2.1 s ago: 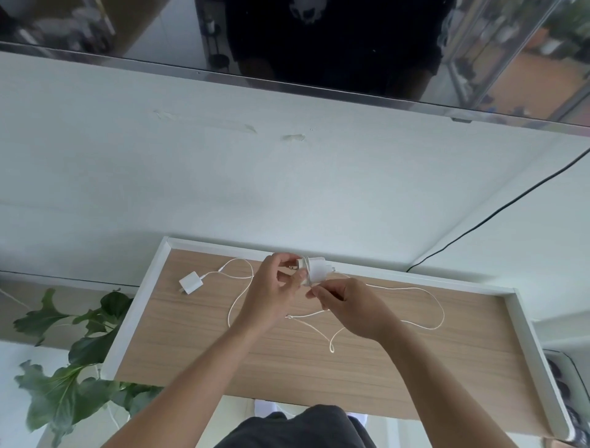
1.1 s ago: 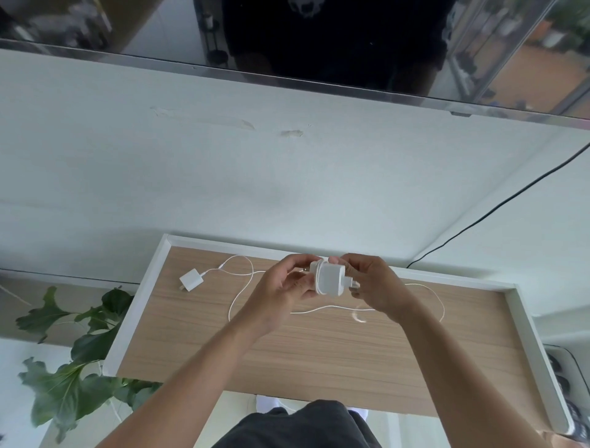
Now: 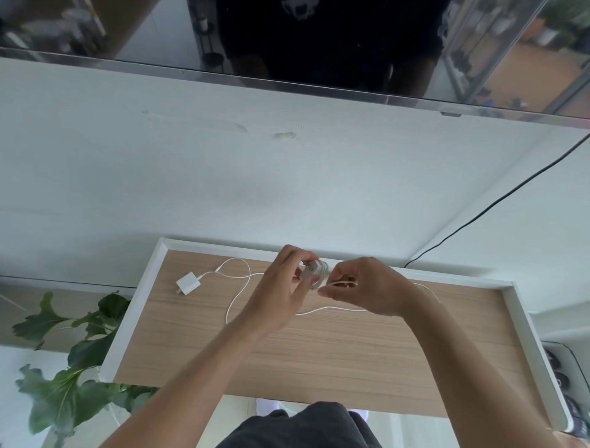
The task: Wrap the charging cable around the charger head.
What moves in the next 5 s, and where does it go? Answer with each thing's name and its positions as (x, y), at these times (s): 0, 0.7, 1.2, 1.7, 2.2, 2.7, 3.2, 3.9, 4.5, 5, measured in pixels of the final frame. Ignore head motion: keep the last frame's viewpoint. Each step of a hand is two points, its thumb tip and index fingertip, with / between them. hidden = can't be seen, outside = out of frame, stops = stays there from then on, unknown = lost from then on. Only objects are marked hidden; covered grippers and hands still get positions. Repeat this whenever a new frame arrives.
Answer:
white charger with short cable: (315, 272) (326, 267) (306, 267) (322, 294) (313, 274) (304, 265) (307, 268) (305, 268) (304, 266) (303, 271)
left hand: (314, 272)/(318, 261) (312, 271)/(314, 258) (297, 266)/(290, 256) (308, 290)/(313, 275) (304, 283)/(314, 260) (295, 271)/(304, 260) stops
right hand: (323, 290)/(333, 294) (334, 270)/(342, 292) (314, 285)/(311, 299) (331, 255)/(331, 271) (339, 262)/(335, 266) (335, 262)/(324, 271) (328, 271)/(324, 278) (330, 271)/(325, 265) (329, 272)/(325, 247) (319, 268)/(321, 265)

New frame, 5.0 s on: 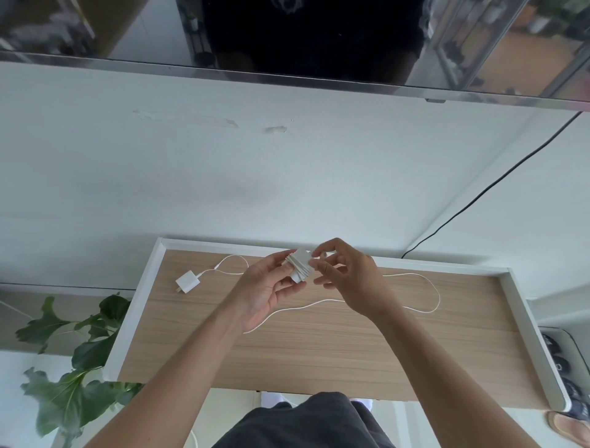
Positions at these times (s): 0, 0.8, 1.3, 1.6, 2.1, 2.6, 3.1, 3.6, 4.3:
white charger with short cable: (300, 264) (290, 255) (292, 268) (265, 287) (191, 310) (184, 314) (188, 319) stops
white charger with long cable: (188, 281) (188, 281) (188, 281) (188, 281) (188, 281) (188, 281) (189, 279) (207, 269) (266, 239)
left hand: (292, 265)/(299, 256) (282, 262)/(290, 254) (286, 272)/(289, 257) (258, 289)/(262, 274) (189, 317)/(186, 309) (181, 324)/(180, 316) (193, 292)/(182, 271) (219, 277)/(202, 270) (268, 247)/(259, 242)
right hand: (314, 259)/(316, 256) (309, 265)/(307, 266) (315, 260)/(319, 261) (287, 291)/(283, 286) (213, 313)/(207, 312) (209, 314)/(203, 321) (222, 286)/(224, 272) (234, 265)/(229, 267) (276, 245)/(276, 245)

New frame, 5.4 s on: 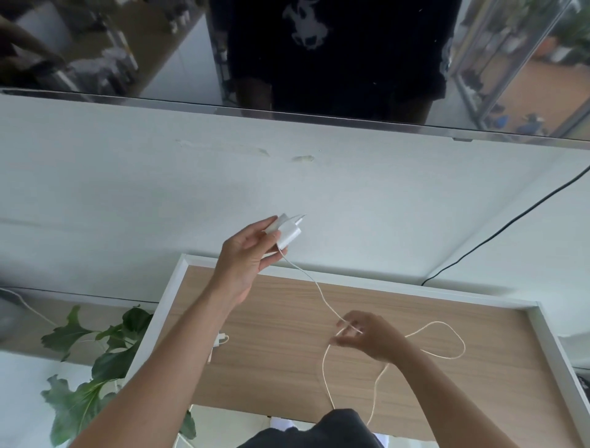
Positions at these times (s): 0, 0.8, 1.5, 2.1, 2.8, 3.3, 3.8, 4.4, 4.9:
white charger with long cable: (285, 232) (309, 278) (314, 309) (300, 270) (320, 343) (310, 312) (308, 295) (320, 304) (325, 326)
left hand: (277, 234)/(278, 220) (299, 276)/(307, 263) (308, 303)/(306, 294) (291, 266)/(290, 262) (319, 331)/(320, 323) (308, 304)/(300, 298) (300, 294)/(297, 289) (309, 297)/(315, 291) (319, 314)/(320, 306)
right hand: (330, 343)/(340, 332) (312, 294)/(332, 308) (322, 283)/(324, 300) (306, 291)/(307, 299) (328, 315)/(329, 321) (321, 303)/(312, 309) (320, 316)/(323, 320) (328, 316)/(331, 322) (332, 308)/(336, 314)

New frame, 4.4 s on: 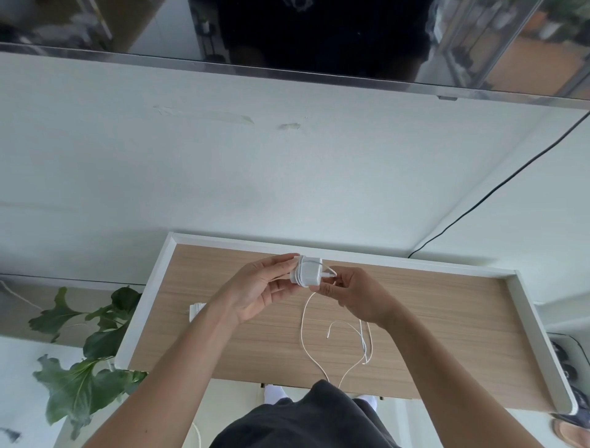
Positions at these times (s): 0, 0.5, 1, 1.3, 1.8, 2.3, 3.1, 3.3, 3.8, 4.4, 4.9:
white charger with long cable: (308, 272) (313, 293) (302, 273) (293, 264) (300, 260) (300, 279) (286, 253) (285, 254) (295, 266) (298, 283) (281, 253)
left hand: (297, 264)/(302, 260) (306, 281)/(307, 275) (296, 264)/(292, 260) (287, 257)/(287, 260) (287, 252)/(296, 254) (294, 270)/(290, 267) (274, 247)/(277, 251) (274, 247)/(276, 250) (282, 255)/(291, 255) (296, 272)/(293, 268) (270, 245)/(266, 250)
right hand: (315, 283)/(319, 289) (320, 276)/(324, 282) (313, 264)/(307, 267) (304, 273)/(293, 261) (309, 272)/(319, 279) (316, 262)/(309, 261) (307, 275)/(294, 263) (309, 276)/(297, 267) (312, 276)/(320, 283) (315, 266)/(310, 277) (300, 277)/(291, 265)

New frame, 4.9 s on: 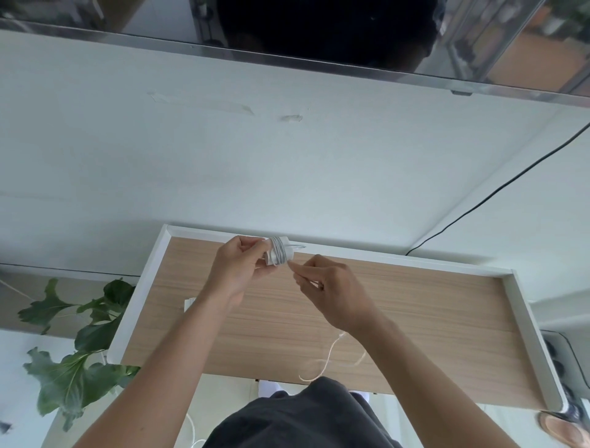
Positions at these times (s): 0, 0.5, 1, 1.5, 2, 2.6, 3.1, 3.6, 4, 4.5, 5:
white charger with long cable: (280, 250) (278, 245) (293, 284) (283, 259) (284, 253) (292, 257) (300, 293) (285, 269) (294, 263) (308, 299) (294, 289)
left hand: (269, 242)/(265, 246) (268, 239)/(276, 241) (288, 270)/(289, 266) (277, 249)/(271, 252) (278, 245)/(272, 250) (279, 247)/(287, 248) (296, 280)/(296, 276) (279, 262)/(274, 265) (282, 253)/(284, 254) (299, 286)/(304, 281) (290, 278)/(290, 272)
right hand: (300, 276)/(290, 263) (303, 266)/(296, 263) (314, 262)/(308, 266) (301, 264)/(293, 251) (298, 265)/(287, 244) (306, 267)/(312, 275) (309, 269)/(308, 277) (295, 272)/(290, 281) (294, 278)/(294, 299) (319, 294)/(317, 293) (315, 266)/(305, 269)

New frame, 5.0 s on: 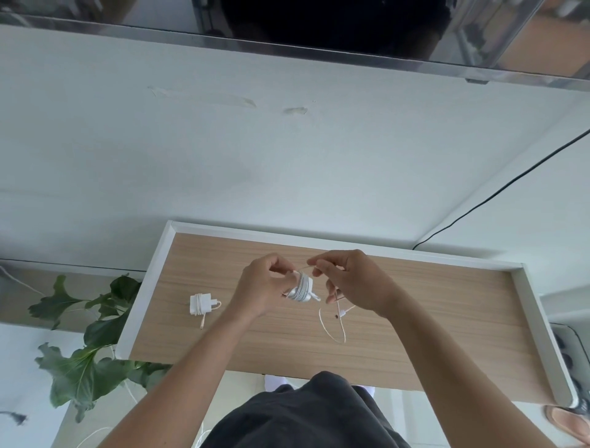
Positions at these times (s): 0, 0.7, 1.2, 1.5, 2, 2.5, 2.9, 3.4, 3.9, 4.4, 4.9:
white charger with long cable: (300, 286) (300, 240) (317, 271) (315, 293) (303, 277) (289, 233) (263, 234) (278, 235) (304, 289) (291, 249) (304, 291)
left hand: (296, 274)/(295, 269) (288, 232)/(292, 226) (308, 257)/(318, 249) (313, 280)/(319, 266) (300, 266)/(304, 258) (280, 225)/(286, 223) (253, 225)/(255, 220) (268, 227)/(275, 226) (300, 278)/(307, 266) (281, 245)/(289, 232) (293, 280)/(311, 273)
right hand: (321, 262)/(310, 266) (309, 288)/(304, 304) (326, 275)/(322, 273) (323, 278)/(324, 273) (319, 267)/(325, 284) (303, 301)/(303, 320) (318, 268)/(304, 295) (306, 288)/(311, 316) (320, 257)/(322, 281) (309, 275)/(305, 293) (332, 269)/(328, 276)

